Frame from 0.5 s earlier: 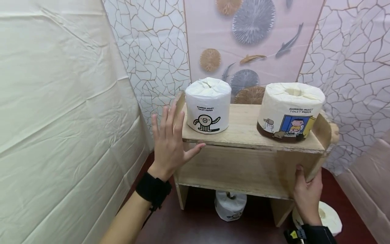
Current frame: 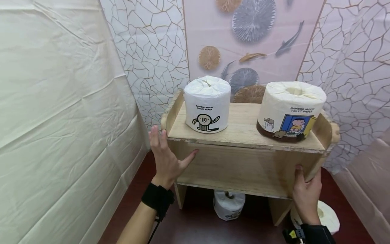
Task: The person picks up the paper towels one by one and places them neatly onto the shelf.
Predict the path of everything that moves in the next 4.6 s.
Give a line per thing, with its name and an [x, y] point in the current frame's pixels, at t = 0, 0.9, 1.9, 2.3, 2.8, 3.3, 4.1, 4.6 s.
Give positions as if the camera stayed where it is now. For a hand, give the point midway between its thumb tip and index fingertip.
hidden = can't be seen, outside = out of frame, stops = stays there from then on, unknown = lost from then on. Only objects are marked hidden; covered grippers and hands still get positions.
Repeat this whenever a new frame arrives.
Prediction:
cream-wrapped paper roll with colorful cartoon and brown base: [320, 218] [320, 218] [320, 218] [320, 218] [320, 218] [313, 213] [314, 215] [315, 217]
left hand: [185, 140] [176, 143] [183, 147] stops
right hand: [305, 159] [304, 160] [301, 166] [317, 180] [310, 196] [310, 198] [307, 201] [306, 201]

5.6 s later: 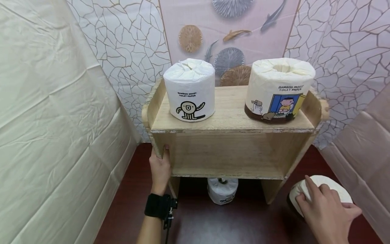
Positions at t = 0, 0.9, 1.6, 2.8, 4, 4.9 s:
cream-wrapped paper roll with colorful cartoon and brown base: [318, 198] [315, 202] [286, 188] [259, 156] [261, 156] [257, 156]
right hand: [307, 185] [303, 192] [276, 182] [253, 150] [247, 138] [249, 138]

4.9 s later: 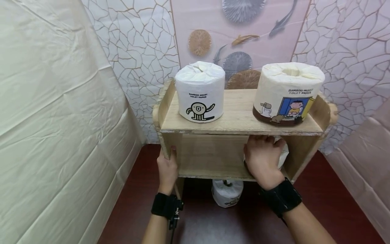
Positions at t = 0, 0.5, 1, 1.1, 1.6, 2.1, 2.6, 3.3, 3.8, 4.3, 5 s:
right hand: [256, 140] [255, 137] [257, 139] [257, 139] [260, 140] [260, 145] [262, 145] [256, 142] [251, 137] [250, 132] [251, 131]

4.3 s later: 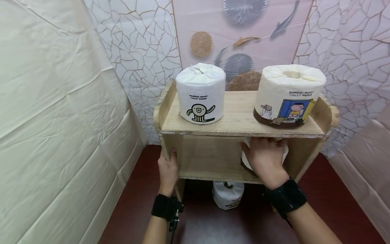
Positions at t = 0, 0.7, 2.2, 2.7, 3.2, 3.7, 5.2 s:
cream-wrapped paper roll with colorful cartoon and brown base: [264, 157] [263, 157] [266, 157] [269, 157] [271, 157] [272, 157] [269, 159]
right hand: [251, 133] [251, 133] [258, 142] [264, 142] [264, 143] [266, 146] [266, 148]

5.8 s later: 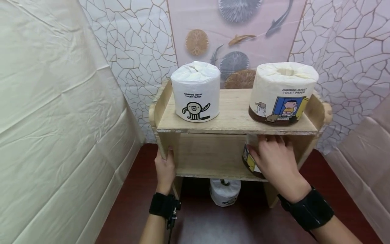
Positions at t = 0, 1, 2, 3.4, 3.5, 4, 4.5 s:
cream-wrapped paper roll with colorful cartoon and brown base: [263, 157] [264, 156] [265, 156] [256, 151] [256, 151] [260, 151] [261, 153]
right hand: [257, 139] [255, 135] [258, 137] [257, 144] [258, 144] [263, 145] [265, 148]

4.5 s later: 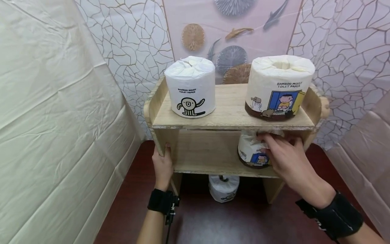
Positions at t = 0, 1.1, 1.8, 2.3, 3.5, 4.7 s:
right hand: [262, 144] [254, 147] [253, 147] [254, 151] [270, 143] [308, 145]

